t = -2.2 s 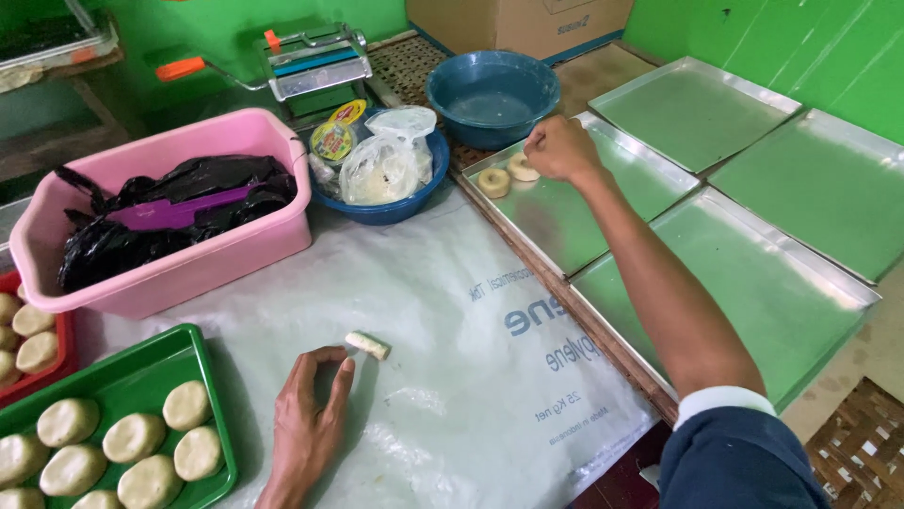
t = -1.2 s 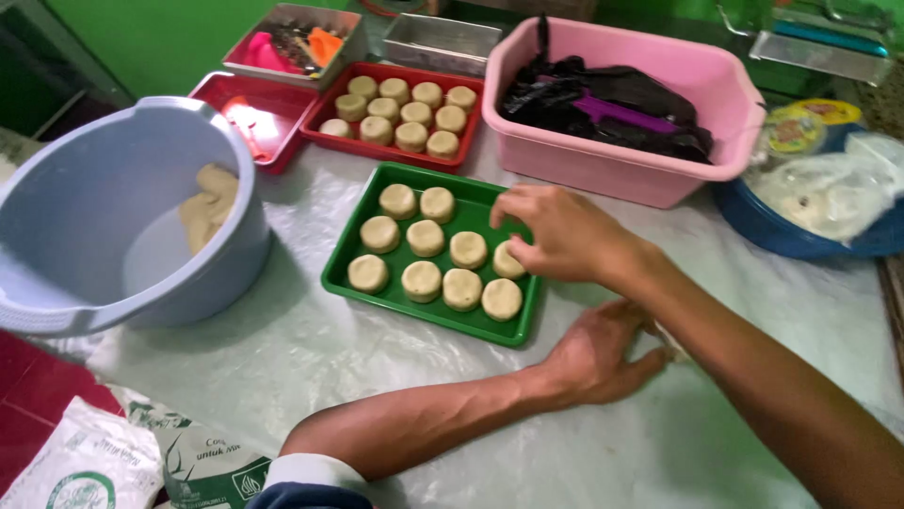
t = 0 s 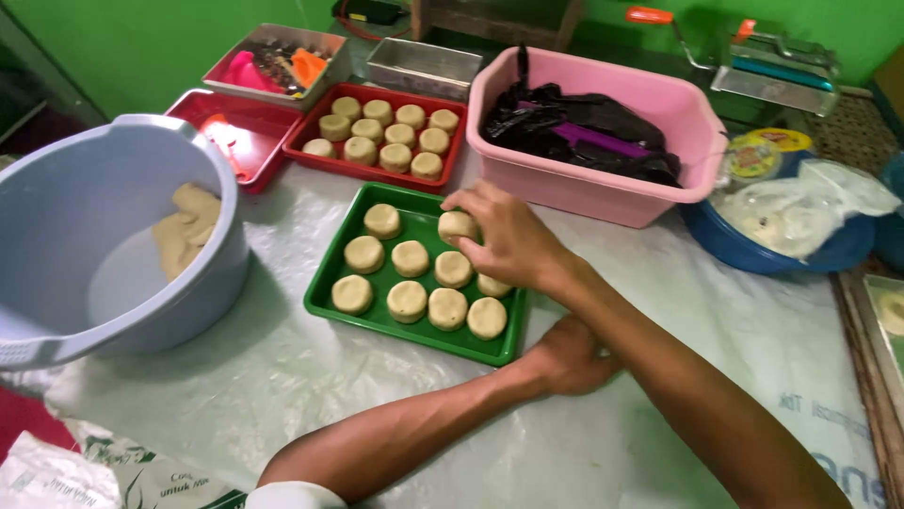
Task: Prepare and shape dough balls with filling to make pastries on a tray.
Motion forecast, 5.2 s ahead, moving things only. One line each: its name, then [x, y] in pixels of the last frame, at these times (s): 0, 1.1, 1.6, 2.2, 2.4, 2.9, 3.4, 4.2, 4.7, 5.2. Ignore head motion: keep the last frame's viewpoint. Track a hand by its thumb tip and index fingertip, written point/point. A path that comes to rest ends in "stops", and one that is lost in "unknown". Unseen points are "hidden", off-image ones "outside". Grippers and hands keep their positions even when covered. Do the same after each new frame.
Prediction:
small white rod: hidden [656, 323] [649, 301] [649, 310] [648, 311] [649, 314] [645, 317] stops
round dough piece: [458, 226] [603, 294] [621, 325] stops
left hand: [626, 354]/[615, 348] [636, 324]/[613, 274] [633, 352]/[620, 308] stops
right hand: [458, 244]/[448, 207] [654, 331]/[655, 316] [655, 305]/[655, 284] [654, 313]/[649, 296] [653, 314]/[647, 297] [657, 316]/[647, 304] [653, 320]/[647, 313] [648, 328]/[642, 315] stops

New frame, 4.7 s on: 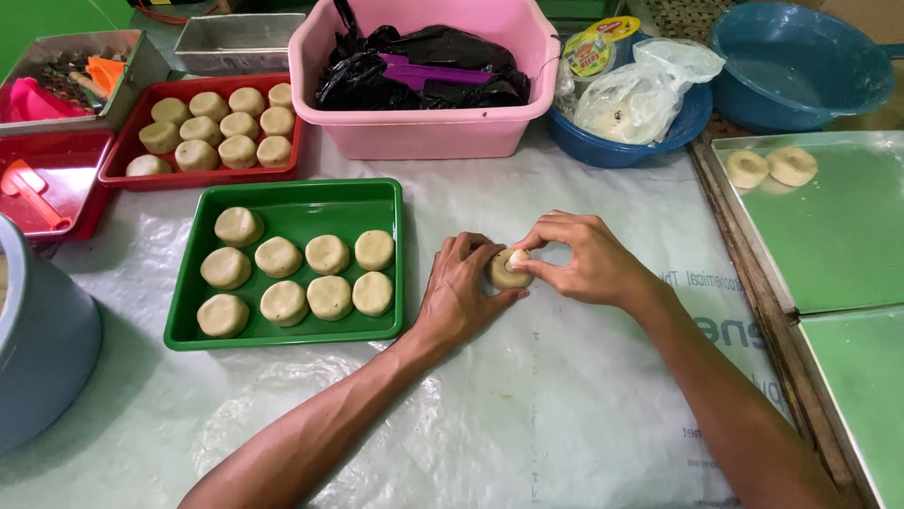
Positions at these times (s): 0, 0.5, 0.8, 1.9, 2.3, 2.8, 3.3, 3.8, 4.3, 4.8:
small white rod: [516, 260] [514, 261] [514, 263] [515, 265] [512, 260] [511, 260] [539, 243] [558, 304] stops
left hand: [522, 296]/[505, 253] [523, 296]/[507, 253] [523, 296]/[507, 253] [523, 297]/[508, 254] [524, 299]/[507, 254] [523, 298]/[509, 256] [527, 299]/[512, 256] [526, 295]/[511, 274] [502, 273]/[488, 247] [497, 267]/[480, 241]
right hand: [519, 265]/[523, 256] [521, 264]/[519, 260] [519, 268]/[526, 261] [513, 275]/[518, 265] [507, 269]/[527, 261] [505, 273]/[524, 262] [545, 247]/[541, 226] [545, 275]/[551, 273] [527, 267]/[540, 264] [517, 255]/[537, 261]

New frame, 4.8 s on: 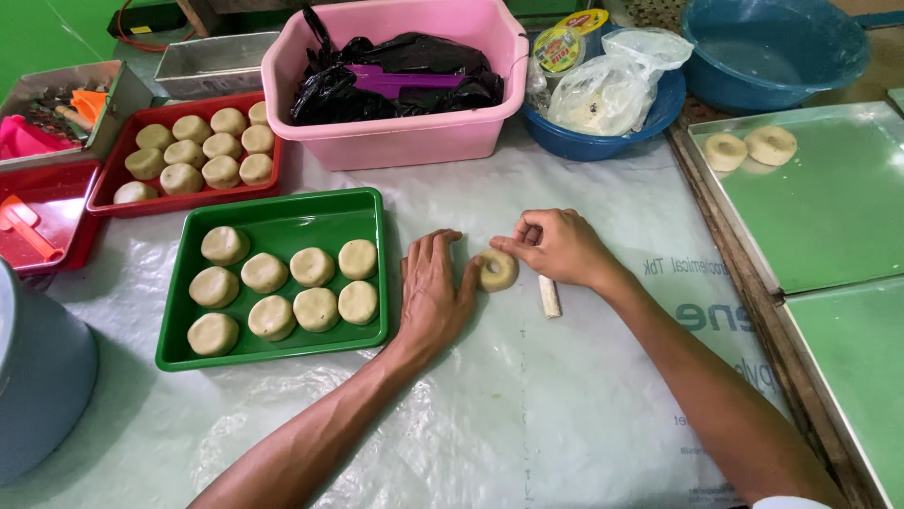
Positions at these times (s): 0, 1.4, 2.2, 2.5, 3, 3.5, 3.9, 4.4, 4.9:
round dough piece: [494, 269] [494, 266] [507, 232] [639, 160] [874, 122] [816, 130] stops
left hand: [480, 262]/[461, 237] [488, 271]/[470, 273] [497, 244]/[468, 224] [599, 227]/[581, 212] [782, 310]/[798, 257] [772, 316]/[784, 268] [767, 327]/[759, 283] [741, 354]/[729, 306] [554, 383]/[563, 334]
right hand: [500, 249]/[521, 253] [507, 266]/[503, 254] [505, 228]/[501, 216] [644, 156]/[621, 136] [889, 105]/[881, 99] [823, 115]/[820, 113] [829, 124]/[821, 121] [891, 87]/[883, 79] [598, 169]/[586, 150]

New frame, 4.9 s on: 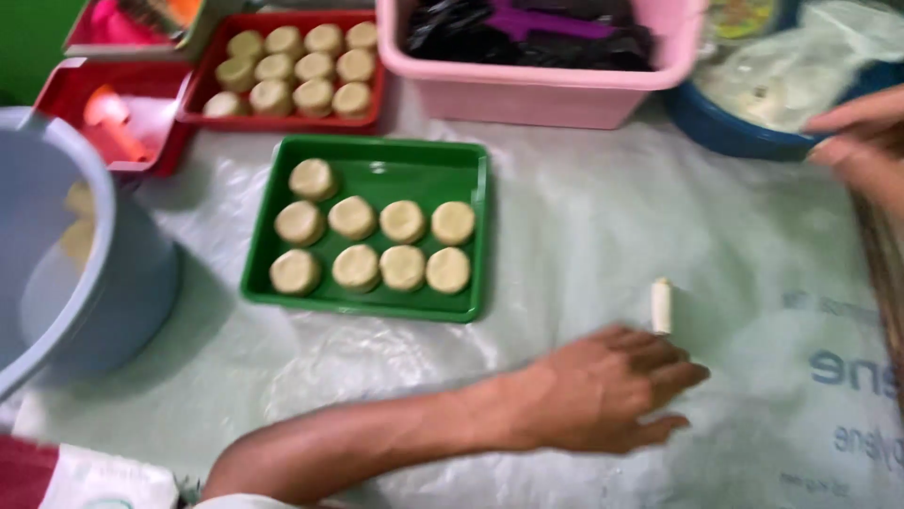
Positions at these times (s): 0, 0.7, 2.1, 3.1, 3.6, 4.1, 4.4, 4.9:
small white rod: [661, 307] [661, 307] [661, 307] [647, 247] [616, 229] [613, 236] [611, 240] [610, 244]
round dough piece: [312, 178] [320, 162] [597, 213] [595, 244] [596, 246] [594, 249] stops
left hand: [674, 419]/[696, 365] [500, 292]/[481, 281] [544, 296]/[564, 270] [616, 284]/[593, 204] [618, 282]/[598, 206] [614, 284]/[599, 213] stops
right hand: [784, 171]/[773, 143] [299, 180]/[288, 159] [607, 207]/[594, 187] [657, 259]/[654, 246] [640, 240]/[627, 221] [623, 248]/[628, 242] [620, 253]/[631, 248] [628, 255]/[624, 245]

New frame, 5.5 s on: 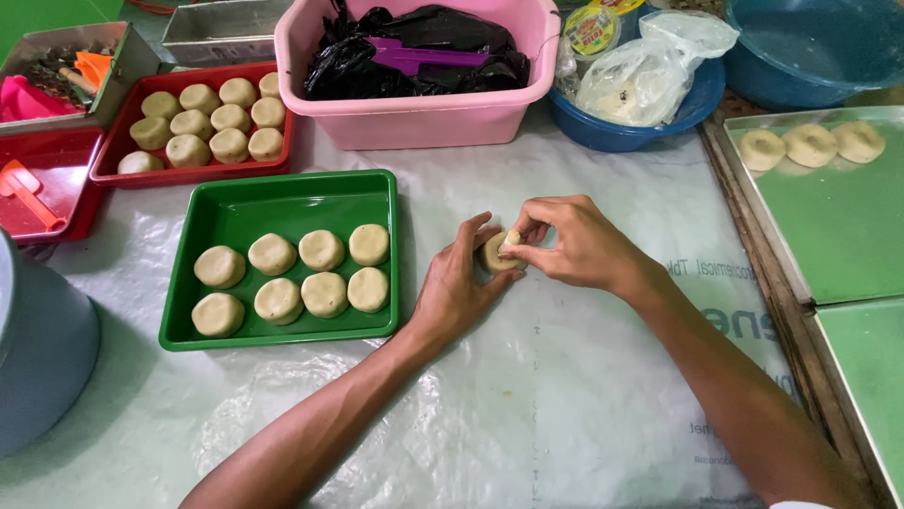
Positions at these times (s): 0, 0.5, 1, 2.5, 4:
small white rod: [510, 243] [504, 246] [507, 248] [503, 248] [559, 277]
left hand: [515, 280]/[490, 216] [514, 280]/[490, 216] [514, 280]/[490, 216] [513, 282]/[490, 219] [518, 278]/[506, 253]
right hand: [511, 252]/[520, 244] [505, 256]/[512, 244] [511, 257]/[511, 248] [494, 262]/[514, 250] [549, 261]/[550, 259]

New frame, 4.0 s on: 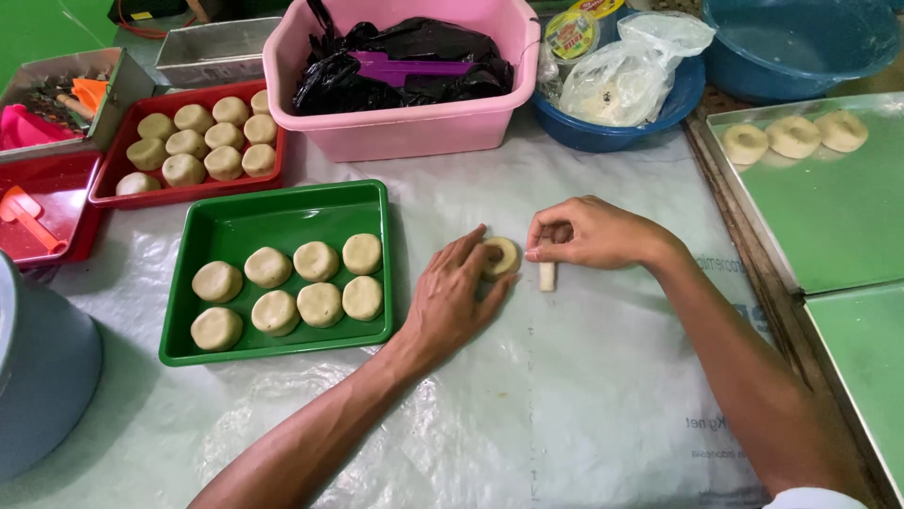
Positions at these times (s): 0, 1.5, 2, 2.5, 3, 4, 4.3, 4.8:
round dough piece: [499, 256] [493, 266] [491, 264] [493, 263] [500, 265] [498, 265] [497, 254] [668, 78]
left hand: [508, 277]/[496, 253] [504, 295]/[495, 272] [496, 295]/[475, 258] [497, 296]/[473, 253] [522, 307]/[487, 247] [487, 273]/[473, 258] [482, 264]/[458, 233] [648, 223]/[638, 206]
right hand: [538, 259]/[539, 257] [493, 250]/[509, 240] [506, 271]/[523, 248] [498, 276]/[520, 250] [518, 252]/[509, 247] [509, 260]/[505, 243] [499, 260]/[499, 244] [669, 67]/[653, 42]

